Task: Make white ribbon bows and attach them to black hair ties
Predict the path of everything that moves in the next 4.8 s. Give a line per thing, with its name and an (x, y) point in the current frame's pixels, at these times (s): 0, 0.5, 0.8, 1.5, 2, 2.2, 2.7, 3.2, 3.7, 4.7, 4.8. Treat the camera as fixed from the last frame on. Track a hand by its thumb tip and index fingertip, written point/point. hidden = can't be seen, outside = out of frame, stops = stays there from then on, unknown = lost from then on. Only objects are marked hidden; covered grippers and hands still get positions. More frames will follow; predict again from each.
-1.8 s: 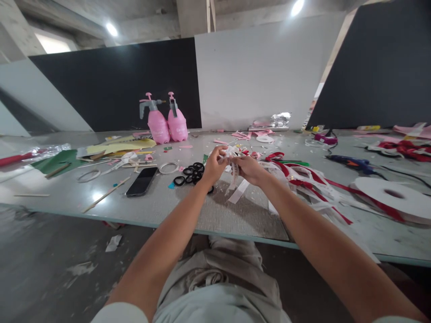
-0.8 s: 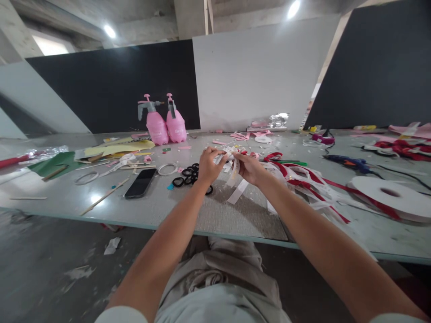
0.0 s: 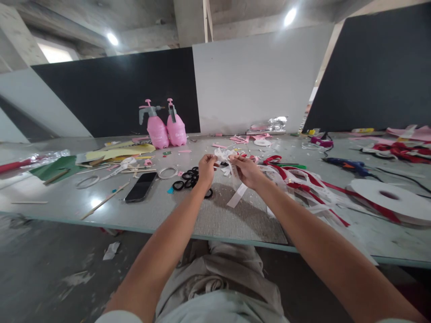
left hand: (217, 157)/(215, 159) (219, 156)/(216, 159) (219, 155)/(216, 159) (213, 153)/(213, 157) (221, 157)/(220, 156) (222, 156)/(219, 154) (228, 160)/(224, 163) (227, 159)/(226, 160) (224, 158)/(222, 155) (226, 159)/(222, 164) (224, 157)/(220, 164)
right hand: (229, 159)/(231, 159) (223, 167)/(226, 167) (232, 162)/(232, 160) (219, 171)/(227, 176) (223, 167)/(227, 166) (224, 165)/(232, 171) (230, 157)/(235, 162) (238, 156)/(239, 150) (230, 165)/(228, 160) unknown

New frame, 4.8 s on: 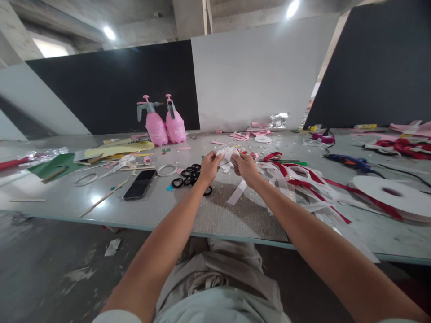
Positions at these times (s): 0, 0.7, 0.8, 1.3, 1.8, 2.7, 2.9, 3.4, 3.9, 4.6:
left hand: (224, 154)/(220, 160) (220, 152)/(220, 154) (220, 152)/(220, 154) (222, 156)/(218, 160) (222, 155)/(221, 154) (226, 155)/(228, 152) (225, 154)/(228, 151) (229, 157)/(234, 154) (225, 154)/(225, 150) (224, 154)/(222, 150)

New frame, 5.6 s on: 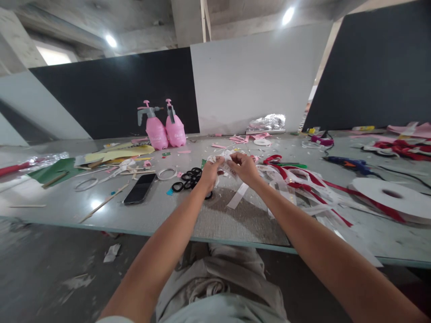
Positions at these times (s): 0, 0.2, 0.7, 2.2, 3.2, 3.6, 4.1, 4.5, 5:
white ribbon bow: (224, 160) (225, 160) (225, 158) (220, 159) (231, 157) (229, 156) (236, 143) (234, 169) (237, 181)
left hand: (224, 158)/(224, 161) (225, 158)/(226, 161) (226, 159)/(227, 161) (222, 154)/(225, 158) (232, 165)/(230, 161) (232, 161)/(228, 151) (221, 157)/(219, 131) (220, 181)/(225, 159) (237, 196)/(226, 167)
right hand: (229, 162)/(229, 162) (230, 163)/(230, 163) (232, 163)/(234, 164) (222, 163)/(216, 157) (234, 156)/(231, 149) (234, 153)/(231, 148) (260, 142)/(243, 121) (248, 186)/(239, 153) (242, 186)/(238, 159)

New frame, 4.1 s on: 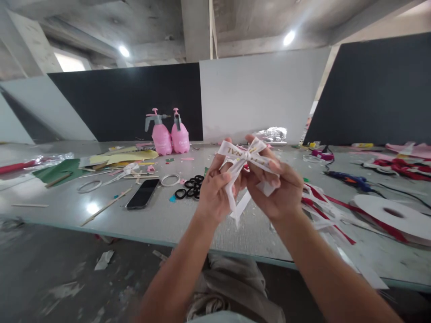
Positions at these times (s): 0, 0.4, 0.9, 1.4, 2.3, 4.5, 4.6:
white ribbon bow: (245, 157) (242, 181) (245, 192) (244, 197) (238, 194) (237, 168) (236, 164)
blue hot glue gun: (351, 179) (351, 179) (351, 179) (351, 179) (351, 179) (358, 153) (349, 140)
left hand: (232, 170)/(229, 145) (230, 193)/(234, 171) (246, 207)/(234, 179) (234, 211)/(230, 182) (237, 198)/(230, 183) (237, 164)/(236, 168) (238, 161)/(237, 165)
right hand: (268, 158)/(253, 137) (257, 199)/(247, 166) (250, 198)/(246, 172) (265, 205)/(249, 172) (255, 205)/(251, 187) (351, 158)/(357, 164) (342, 154)/(345, 154)

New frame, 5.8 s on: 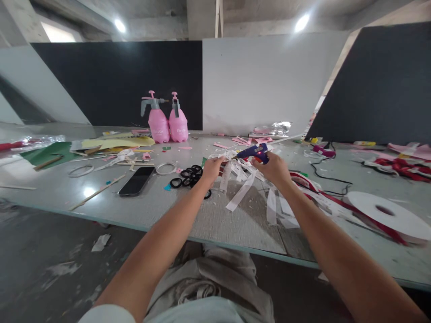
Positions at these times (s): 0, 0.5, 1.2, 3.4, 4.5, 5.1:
white ribbon bow: (228, 162) (228, 162) (227, 160) (216, 148) (204, 148) (205, 151)
blue hot glue gun: (255, 153) (254, 152) (253, 151) (307, 159) hidden hidden
black hair tie: (206, 193) (206, 193) (206, 193) (206, 193) (213, 188) (217, 174)
left hand: (224, 157)/(228, 162) (224, 157)/(228, 162) (225, 156)/(227, 161) (211, 146)/(213, 148) (196, 144)/(199, 145) (197, 144)/(200, 145)
right hand: (254, 161)/(260, 161) (254, 161)/(259, 161) (254, 160)/(259, 161) (298, 158)/(300, 156) (214, 185)/(213, 183) (228, 170)/(228, 173)

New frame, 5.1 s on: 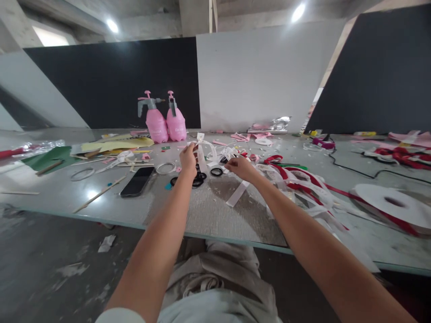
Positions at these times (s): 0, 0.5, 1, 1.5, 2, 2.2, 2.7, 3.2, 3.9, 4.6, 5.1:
white ribbon bow: (203, 149) (203, 149) (204, 150) (219, 158) (220, 156) (222, 155) (221, 155) (222, 154) (222, 158) (226, 153) (226, 155)
black hair tie: (216, 171) (216, 172) (225, 163) (226, 162) (227, 163) (228, 164) (226, 163) (225, 163) (228, 160) (225, 163) (224, 165)
left hand: (194, 142)/(197, 143) (194, 143)/(197, 143) (196, 146)/(199, 146) (217, 151)/(220, 154) (224, 154)/(224, 155) (228, 158)/(225, 155) (226, 157)/(225, 157) (225, 158)/(223, 159) (225, 154)/(228, 159) (225, 156)/(223, 159) (225, 157)/(224, 161)
right hand: (226, 167)/(227, 170) (218, 173)/(218, 172) (228, 161)/(229, 157) (227, 157)/(228, 159) (226, 157)/(229, 159) (227, 158)/(229, 159) (228, 159)/(229, 159) (226, 160)/(228, 161) (228, 156)/(231, 157) (224, 158)/(229, 161) (225, 159)/(228, 162)

